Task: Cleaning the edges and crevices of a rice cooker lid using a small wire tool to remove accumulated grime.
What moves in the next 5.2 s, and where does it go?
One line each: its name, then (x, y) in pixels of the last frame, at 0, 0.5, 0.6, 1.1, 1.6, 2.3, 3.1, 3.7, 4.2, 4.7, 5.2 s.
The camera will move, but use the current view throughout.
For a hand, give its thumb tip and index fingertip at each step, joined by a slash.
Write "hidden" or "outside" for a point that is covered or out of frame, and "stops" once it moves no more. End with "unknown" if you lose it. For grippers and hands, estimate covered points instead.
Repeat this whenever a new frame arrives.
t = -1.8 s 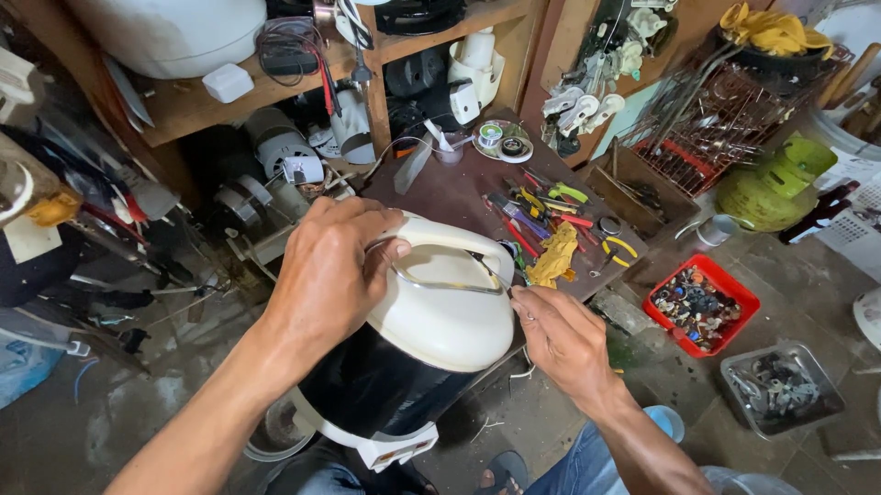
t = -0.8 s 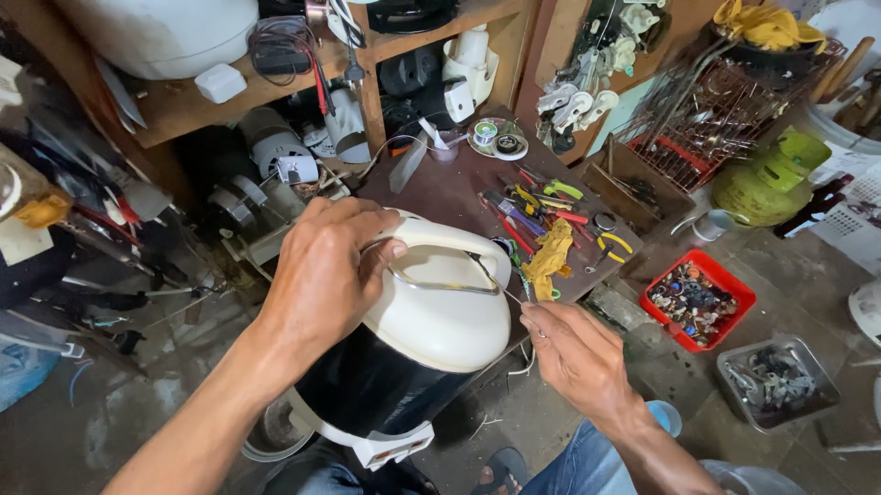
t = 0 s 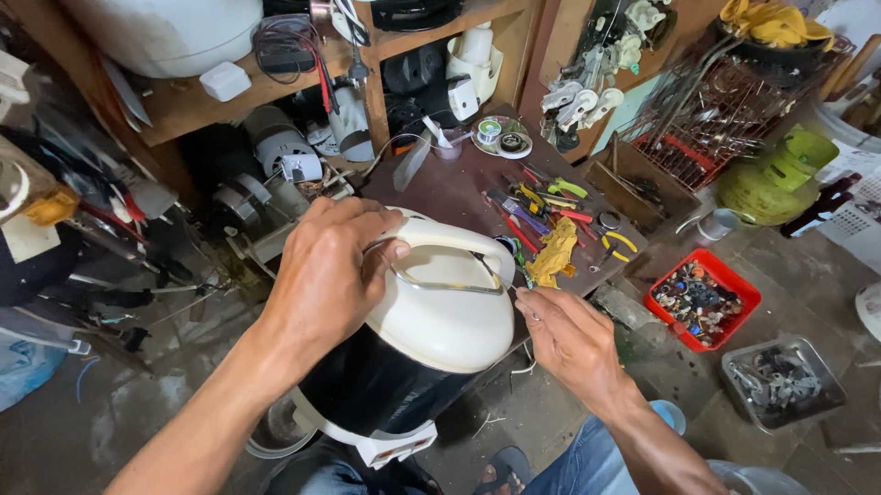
thin metal wire tool: (511, 287) (513, 291) (535, 298) hidden hidden hidden (595, 260) (539, 282) (535, 280) (534, 278) (540, 288)
yellow rag: (553, 254) (553, 254) (553, 254) (582, 233) (585, 235) (581, 237) (583, 248) stops
right hand: (527, 309)/(524, 295) (533, 316)/(530, 298) (561, 328)/(562, 310) (533, 246)/(531, 238) (533, 251)/(530, 245) (537, 264)/(532, 253) (629, 277)/(619, 267) (583, 294)/(578, 281) (578, 291)/(572, 279) (574, 291)/(569, 278) (581, 298)/(577, 284)

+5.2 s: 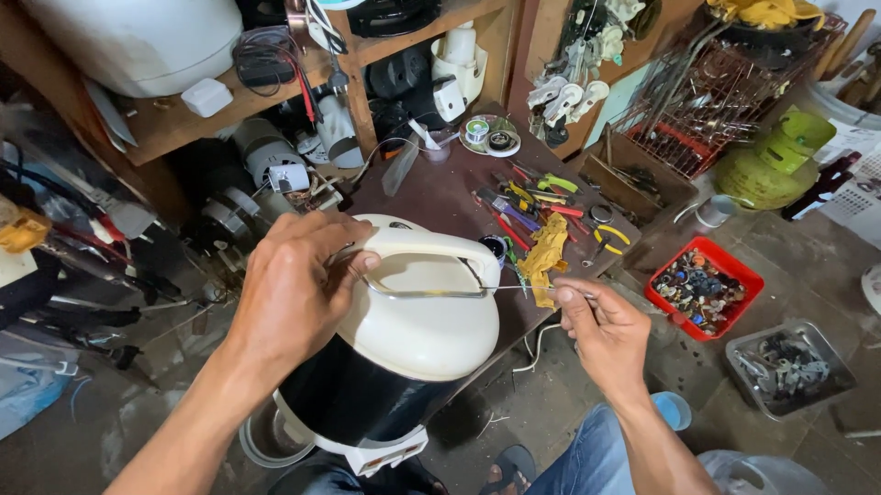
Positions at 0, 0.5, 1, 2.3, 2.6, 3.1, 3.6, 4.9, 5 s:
thin metal wire tool: (523, 287) (519, 282) (513, 283) (513, 281) (514, 286) (513, 284) (511, 283) stops
left hand: (366, 265)/(364, 234) (371, 268)/(373, 236) (375, 269)/(376, 235) stops
right hand: (565, 296)/(560, 282) (548, 288)/(538, 280) (535, 292)/(526, 279) (538, 290)/(526, 278) (539, 295)/(527, 283) (539, 293)/(526, 280) (539, 294)/(524, 280) (535, 294)/(519, 280) (530, 294)/(517, 281)

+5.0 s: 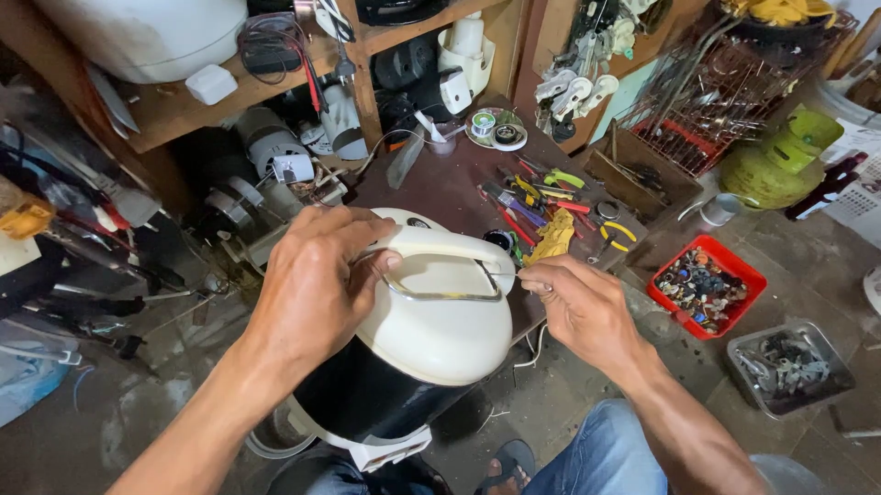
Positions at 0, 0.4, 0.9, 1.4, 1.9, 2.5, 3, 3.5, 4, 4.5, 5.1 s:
right hand: (537, 288)/(525, 275) (533, 287)/(518, 273) (528, 288)/(515, 272) (529, 289)/(515, 274) (532, 289)/(515, 274) (532, 288)/(514, 274) (535, 293)/(515, 278) (538, 296)/(518, 283) (546, 301)/(525, 289) stops

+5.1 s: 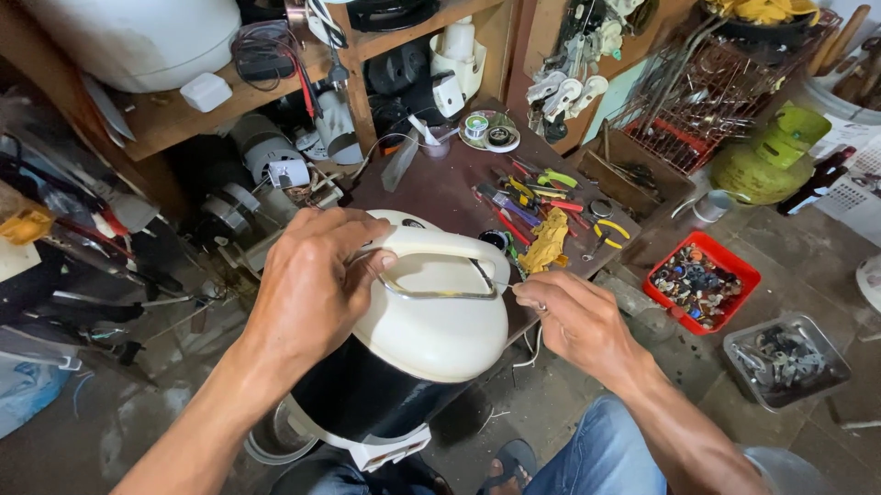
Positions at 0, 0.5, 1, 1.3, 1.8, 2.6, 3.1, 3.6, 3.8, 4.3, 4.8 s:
right hand: (539, 301)/(521, 291) (534, 298)/(518, 287) (538, 295)/(514, 282) (533, 294)/(512, 280) (534, 296)/(513, 281) (540, 301)/(516, 289) (537, 300)/(512, 282) (538, 300)/(512, 285) (539, 301)/(514, 288) (546, 309)/(522, 297) (550, 317)/(526, 302)

